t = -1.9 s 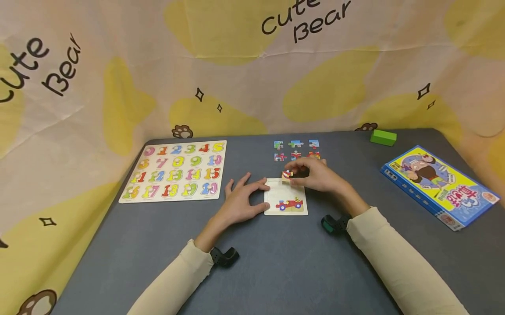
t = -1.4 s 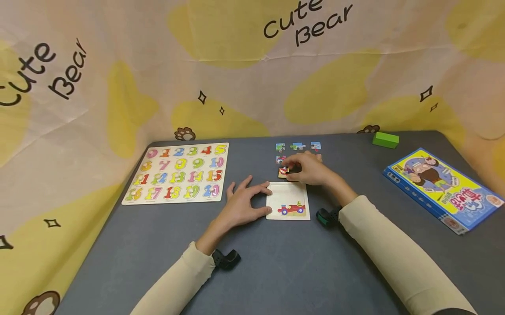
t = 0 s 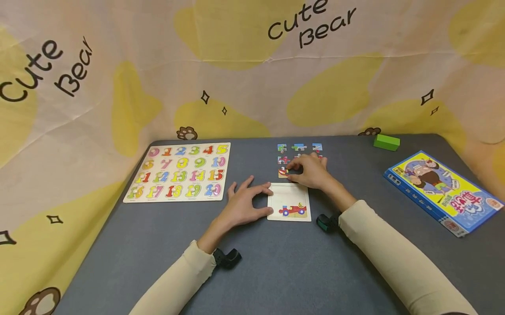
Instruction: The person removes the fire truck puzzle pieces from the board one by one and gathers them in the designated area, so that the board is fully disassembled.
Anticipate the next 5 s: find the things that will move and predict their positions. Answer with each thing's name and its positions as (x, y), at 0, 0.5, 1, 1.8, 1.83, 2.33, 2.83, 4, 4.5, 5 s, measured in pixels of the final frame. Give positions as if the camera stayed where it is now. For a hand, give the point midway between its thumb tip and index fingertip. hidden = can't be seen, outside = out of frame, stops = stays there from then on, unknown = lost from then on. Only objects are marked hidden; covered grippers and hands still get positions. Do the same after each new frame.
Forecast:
right hand: (284, 174) (290, 178) (290, 194) (286, 209) stops

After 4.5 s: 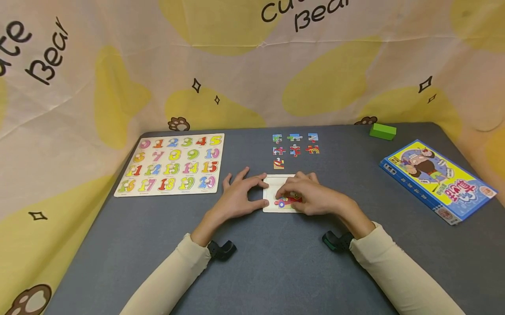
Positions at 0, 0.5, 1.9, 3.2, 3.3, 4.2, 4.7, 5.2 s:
red edge puzzle piece with blue wheel: (283, 203) (283, 203) (289, 188) (297, 165) stops
right hand: (282, 203) (281, 203) (286, 189) (293, 167) (295, 166) (299, 165) (299, 171) (294, 187)

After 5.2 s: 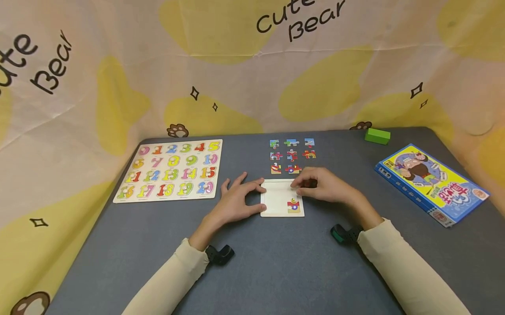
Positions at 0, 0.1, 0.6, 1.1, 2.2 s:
right hand: (291, 192) (290, 196) (290, 208) stops

